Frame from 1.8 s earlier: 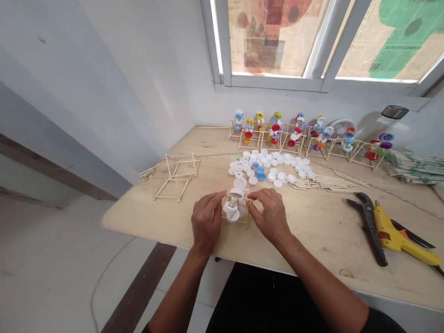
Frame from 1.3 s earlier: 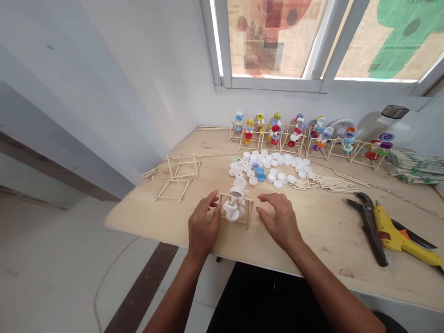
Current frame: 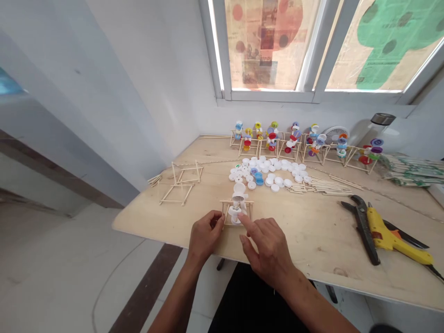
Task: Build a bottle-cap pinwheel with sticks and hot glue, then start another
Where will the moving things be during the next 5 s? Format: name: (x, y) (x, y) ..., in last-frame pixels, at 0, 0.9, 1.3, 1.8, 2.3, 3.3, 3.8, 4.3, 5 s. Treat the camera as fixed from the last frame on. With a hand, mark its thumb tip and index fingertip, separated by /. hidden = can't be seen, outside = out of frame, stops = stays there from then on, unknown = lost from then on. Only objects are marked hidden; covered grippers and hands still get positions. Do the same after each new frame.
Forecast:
left hand: (225, 218)/(226, 220) (225, 219)/(226, 220) (225, 218)/(225, 220) (225, 219)/(225, 221) (225, 218)/(225, 220) (225, 218)/(226, 213) (225, 218)/(226, 212) (224, 216)/(218, 200) (224, 214)/(222, 200)
right hand: (246, 235)/(238, 216) (254, 233)/(248, 226) (246, 232)/(238, 212) (245, 225)/(241, 201) (247, 240)/(255, 255) (247, 207)/(245, 201) (245, 206)/(243, 203) (249, 206)/(247, 200) (251, 204)/(248, 203)

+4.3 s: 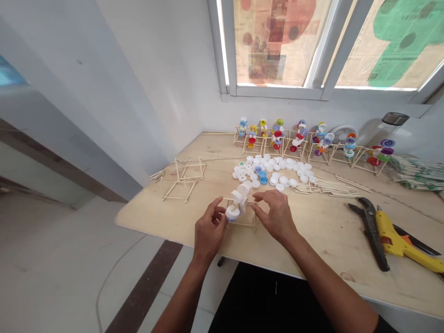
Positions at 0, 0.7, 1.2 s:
left hand: (228, 215)/(222, 199) (228, 213)/(226, 199) (228, 217)/(230, 210)
right hand: (255, 205)/(252, 200) (256, 204)/(253, 203) (268, 210)/(265, 203)

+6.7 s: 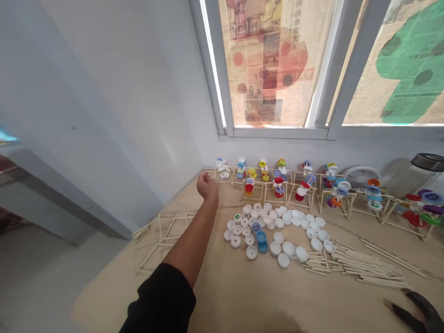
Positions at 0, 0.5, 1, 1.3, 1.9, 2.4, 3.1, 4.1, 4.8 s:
left hand: (210, 179)/(210, 172) outside (240, 326)/(260, 296) (221, 303)/(233, 282) (260, 315)/(265, 309) (259, 315)/(263, 309) (284, 291)/(292, 287) (293, 254)/(295, 239) (286, 258)/(290, 243)

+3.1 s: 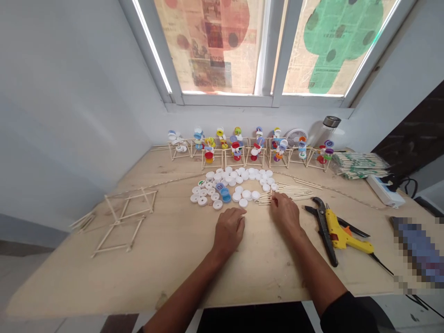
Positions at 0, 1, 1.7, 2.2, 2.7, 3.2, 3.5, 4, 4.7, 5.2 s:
plain white bottle cap: hidden (265, 186) (265, 186) (265, 186) (265, 186) (265, 186) (261, 182) (257, 182) (244, 187) hidden
left hand: (241, 218)/(247, 215) (248, 196)/(249, 185) (243, 200)/(245, 189) (252, 210)/(258, 200) (252, 211)/(259, 203) (244, 214)/(249, 207) (231, 222)/(237, 215) (220, 217)/(225, 209) (212, 214)/(218, 206) (212, 216)/(216, 205)
right hand: (274, 202)/(272, 202) (275, 201)/(272, 201) (275, 202)/(272, 201) (276, 201)/(272, 198) (275, 198)/(272, 196) (270, 184)/(267, 182) (267, 184)/(262, 181) (263, 184)/(261, 184) (250, 187)/(246, 190) (267, 198)/(262, 197)

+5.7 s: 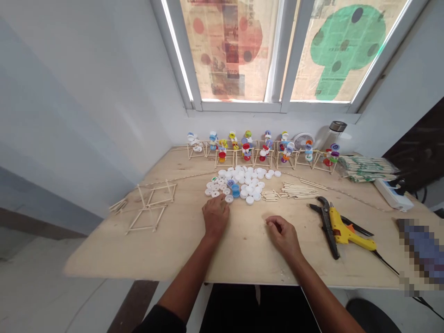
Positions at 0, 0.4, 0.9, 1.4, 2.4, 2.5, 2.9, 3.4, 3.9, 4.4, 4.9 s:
yellow hot glue gun: (342, 231) (342, 231) (342, 231) (342, 231) (339, 227) (340, 227) (343, 226) (294, 237) (282, 239) stops
white bottle cap with center hole: (215, 193) (215, 193) (216, 194) (217, 206) (253, 224) stops
left hand: (225, 206)/(225, 196) (224, 207)/(226, 200) (216, 200)/(216, 193) (219, 209)/(218, 205) (253, 229)/(255, 221) (255, 229)/(257, 220) (257, 230)/(257, 222) stops
right hand: (271, 224)/(266, 223) (270, 225)/(265, 224) (270, 226)/(265, 225) (270, 226)/(265, 225) (353, 241)/(345, 225) (351, 238)/(344, 224) (353, 237)/(348, 224) (286, 244)/(284, 240) (274, 245)/(276, 247) (272, 244)/(280, 253) (271, 243)/(280, 253)

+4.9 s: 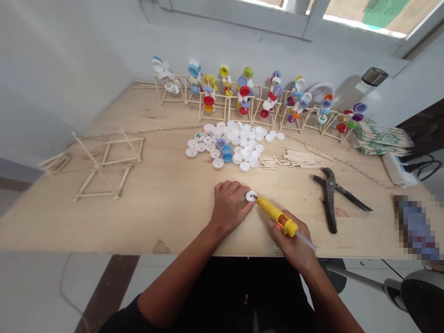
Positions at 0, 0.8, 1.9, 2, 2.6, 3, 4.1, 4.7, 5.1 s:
yellow hot glue gun: (277, 216) (302, 219) (299, 222) stops
left hand: (252, 201)/(251, 196) (256, 178)/(255, 178) (277, 157)/(274, 161) (278, 157)/(275, 161) (269, 160)/(266, 165) (280, 164)/(277, 165) (281, 163)/(279, 163) (263, 163)/(262, 165) (281, 163)/(279, 163)
right hand: (270, 222)/(278, 231) (293, 222)/(287, 222) (290, 227)/(290, 232) (290, 228)/(291, 233) (288, 229)/(291, 232) (290, 228)/(293, 232) stops

